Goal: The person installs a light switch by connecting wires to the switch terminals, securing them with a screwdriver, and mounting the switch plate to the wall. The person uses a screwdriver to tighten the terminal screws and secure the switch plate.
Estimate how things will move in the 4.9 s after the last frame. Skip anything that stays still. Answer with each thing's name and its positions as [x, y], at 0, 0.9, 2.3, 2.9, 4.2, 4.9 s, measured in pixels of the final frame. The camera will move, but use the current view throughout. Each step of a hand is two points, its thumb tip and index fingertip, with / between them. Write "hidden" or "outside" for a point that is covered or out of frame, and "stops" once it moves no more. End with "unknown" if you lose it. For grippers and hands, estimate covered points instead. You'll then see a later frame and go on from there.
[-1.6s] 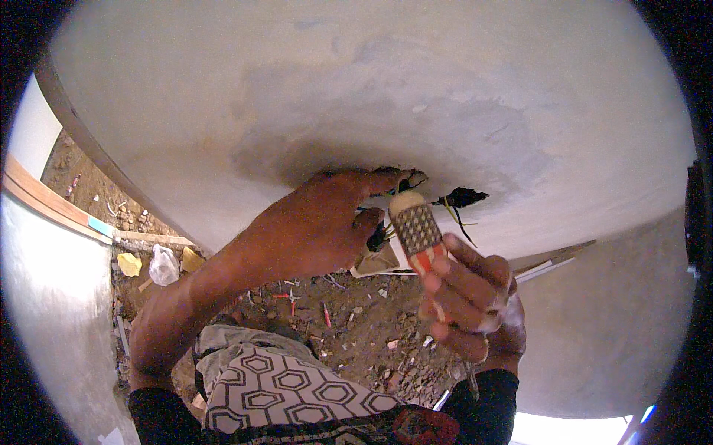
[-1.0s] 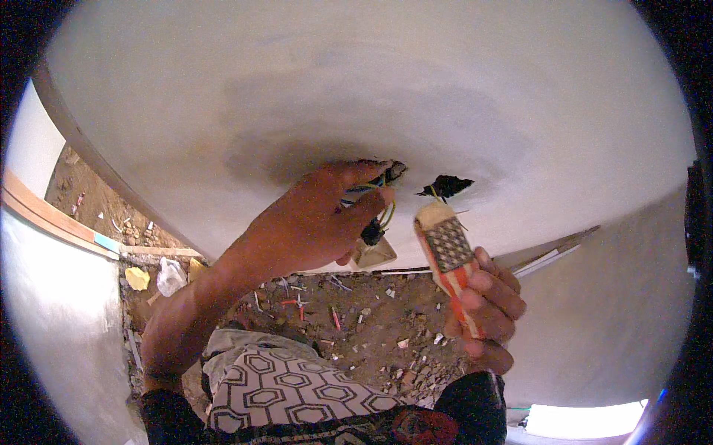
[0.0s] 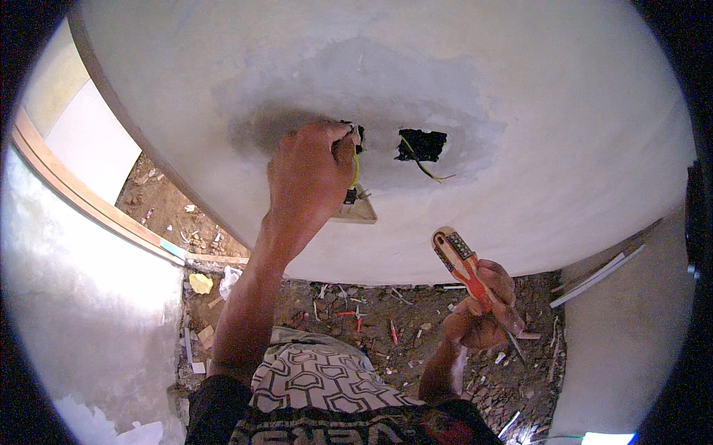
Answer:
orange and cream screwdriver: [477, 289] [397, 255] [329, 204] [309, 218] [311, 209] [333, 246]
left hand: [347, 137]/[346, 135] [267, 184]/[280, 154] [324, 106]/[338, 109] [322, 112]/[339, 117] [327, 108]/[341, 117] [311, 103]/[323, 113]
right hand: [469, 299]/[494, 297] [397, 282]/[433, 277] [315, 187]/[333, 199] [307, 209]/[317, 222] [294, 198]/[303, 214] [323, 246]/[337, 274]

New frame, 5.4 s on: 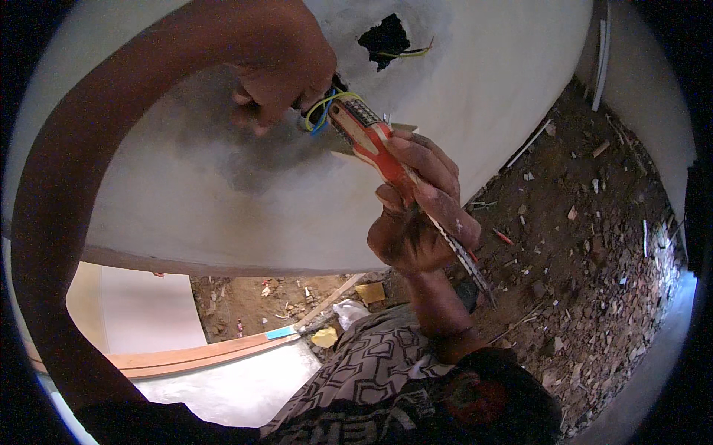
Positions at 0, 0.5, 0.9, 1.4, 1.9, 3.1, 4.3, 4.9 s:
orange and cream screwdriver: [396, 172] [341, 154] [333, 161] [338, 167] [325, 156] [482, 166] [449, 127] [451, 116]
white light switch plate: [362, 151] [362, 151] [362, 151] [362, 151] [362, 151] [362, 151] [383, 133] [377, 133]
blue and yellow wire bunch: [321, 111] [321, 111] [321, 111] [321, 111] [321, 111] [321, 118] [342, 106] [342, 112]
left hand: [244, 119]/[279, 116] [235, 86]/[260, 86] [234, 77]/[249, 75] [230, 82]/[242, 72] [240, 82]/[249, 81] [327, 184]/[290, 125] [325, 137]/[313, 124] [317, 158]/[314, 136]
right hand: [364, 187]/[407, 180] [322, 170]/[348, 157] [312, 181]/[340, 177] [318, 195]/[343, 187] [315, 183]/[332, 174] [502, 192]/[519, 164] [414, 130]/[403, 107] [419, 113]/[404, 102]

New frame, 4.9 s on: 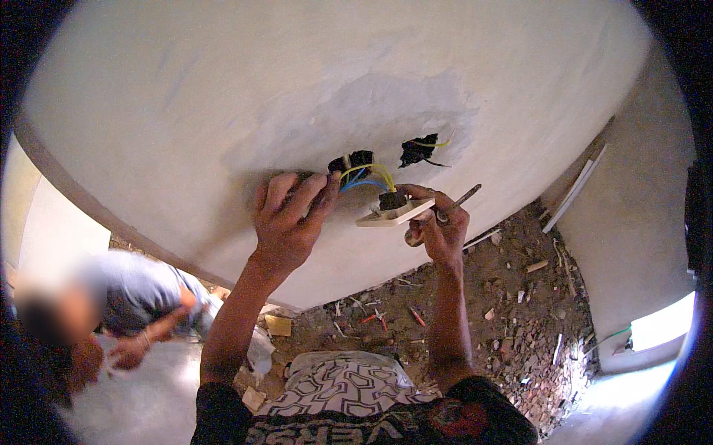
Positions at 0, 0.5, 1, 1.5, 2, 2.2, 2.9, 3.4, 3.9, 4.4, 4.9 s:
orange and cream screwdriver: [441, 216] [436, 226] [431, 237] [434, 235] [442, 223] [442, 224] [443, 222] [441, 231] [432, 228] [440, 220] [434, 221]
white light switch plate: [394, 211] [386, 227] [377, 236] [382, 234] [390, 224] [389, 225] [389, 226] [387, 236] [378, 235] [386, 226] [379, 228]
blue and yellow wire bunch: [365, 176] [355, 185] [347, 190] [354, 187] [366, 180] [365, 180] [377, 181] [373, 191] [365, 191] [367, 186] [349, 184]
left hand: [322, 200]/[333, 183] [316, 206]/[324, 193] [307, 223]/[313, 202] [319, 218]/[324, 198] [329, 208]/[335, 185] [332, 206]/[335, 184] [351, 209]/[358, 188] [345, 228]/[351, 207] [338, 212]/[345, 188] [339, 205]/[348, 188] [334, 214]/[341, 197]
right hand: [421, 205]/[408, 188] [412, 222]/[400, 198] [404, 231]/[392, 213] [409, 228]/[395, 210] [412, 222]/[400, 202] [406, 226]/[398, 202] [403, 226]/[397, 201] [400, 233]/[392, 210] [390, 234]/[383, 208] [396, 227]/[391, 204] [391, 229]/[383, 204]

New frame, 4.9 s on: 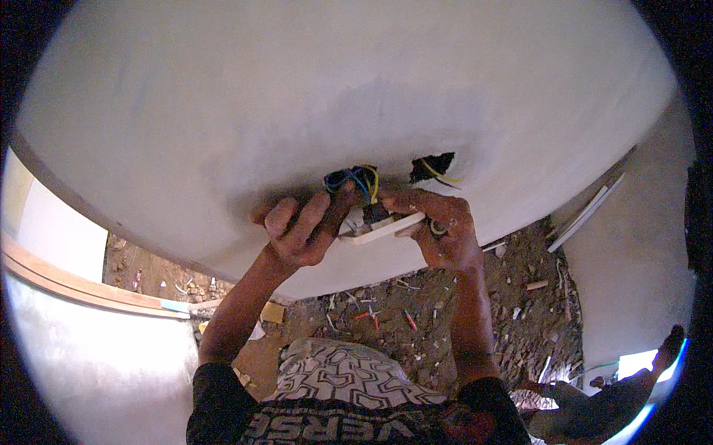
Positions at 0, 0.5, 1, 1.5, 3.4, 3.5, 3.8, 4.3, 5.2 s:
orange and cream screwdriver: [438, 227] [441, 217] [438, 213] [442, 217] [441, 254] [444, 256] [492, 244] [461, 196] [469, 195]
white light switch plate: [382, 227] [378, 219] [376, 218] [386, 224] [389, 248] [390, 249] [395, 236] [376, 213] [370, 211]
blue and yellow wire bunch: [359, 179] [350, 168] [343, 169] [354, 171] [375, 167] stops
left hand: [340, 208]/[348, 192] [331, 196]/[314, 195] [321, 190]/[297, 201] [319, 196]/[338, 178] [371, 260]/[364, 227] [372, 260]/[365, 227] [385, 245]/[380, 213] [370, 221]/[363, 192] [356, 221]/[348, 192]
right hand: [394, 230]/[389, 204] [393, 224]/[390, 196] [394, 218]/[386, 193] [398, 221]/[391, 192] [411, 246]/[407, 215] [414, 246]/[413, 215] [463, 214]/[488, 193] [438, 176]/[436, 165] [445, 176]/[440, 170]

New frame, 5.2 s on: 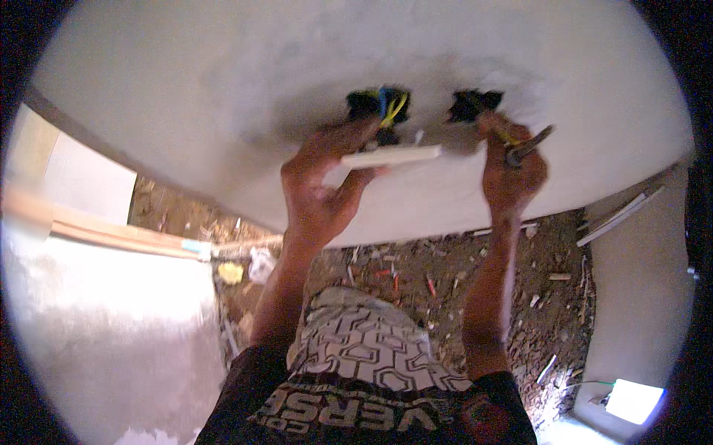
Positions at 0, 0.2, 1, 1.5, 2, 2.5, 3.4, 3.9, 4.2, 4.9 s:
orange and cream screwdriver: [515, 156] [520, 162] [496, 182] [503, 168] [495, 190] [444, 273] [496, 228] [552, 170] [520, 148] [524, 146]
white light switch plate: [391, 155] [388, 159] [399, 151] [383, 149] [310, 64] [300, 79] [368, 136] [412, 140] [414, 135] [408, 144]
yellow and black wire pair: [498, 128] [496, 128] [473, 117] [485, 131] [495, 117] [495, 117] [495, 117] [495, 117] [497, 113] [507, 122]
left hand: [374, 166]/[365, 128] [372, 170]/[365, 134] [389, 157]/[383, 124] [370, 163]/[362, 138] [275, 88]/[306, 76] [267, 102]/[297, 82] [361, 148]/[345, 126] [402, 150]/[394, 113] [403, 149]/[411, 90] [400, 155]/[420, 113]
right hand: [488, 127]/[482, 120] [480, 127]/[488, 117] [486, 143]/[484, 133] [490, 135]/[483, 124] [493, 183]/[508, 175] [436, 273]/[432, 268] [448, 268]/[450, 254] [539, 129]/[535, 119] [509, 113]/[484, 122] [498, 122]/[493, 112]

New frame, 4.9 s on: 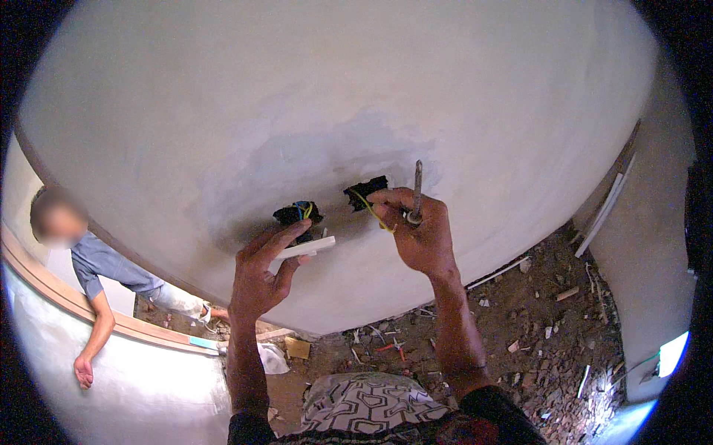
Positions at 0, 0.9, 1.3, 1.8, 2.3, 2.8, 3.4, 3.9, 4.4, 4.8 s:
orange and cream screwdriver: [414, 216] [399, 221] [392, 222] [410, 234] [412, 227] [401, 223] [404, 216] [424, 231] [392, 299] [345, 288]
white light switch plate: [305, 247] [303, 249] [306, 247] [310, 246] [304, 247] [311, 250] [319, 248] [321, 255] stops
blue and yellow wire bunch: [304, 211] [304, 211] [304, 211] [304, 211] [304, 211] [303, 213] [313, 212] [318, 217] [313, 218] hidden
yellow and black wire pair: [371, 209] [373, 206] [368, 210] [373, 216] [375, 200] [370, 201] [382, 201] [385, 209] stops
left hand: [306, 256]/[306, 223] [303, 257]/[290, 228] [305, 254]/[291, 234] [306, 253]/[293, 234] [306, 256]/[289, 218] [310, 279]/[292, 221] [311, 270]/[291, 222] [317, 267]/[296, 219] [286, 267]/[296, 231] [296, 240]/[311, 221]
right hand: [382, 205]/[377, 198] [374, 211]/[381, 204] [382, 213]/[379, 193] [387, 215]/[387, 204] [383, 204]/[390, 191] [379, 205]/[382, 197] [388, 207]/[391, 193] [399, 212]/[402, 203] [355, 276]/[378, 248] [307, 271]/[354, 239]

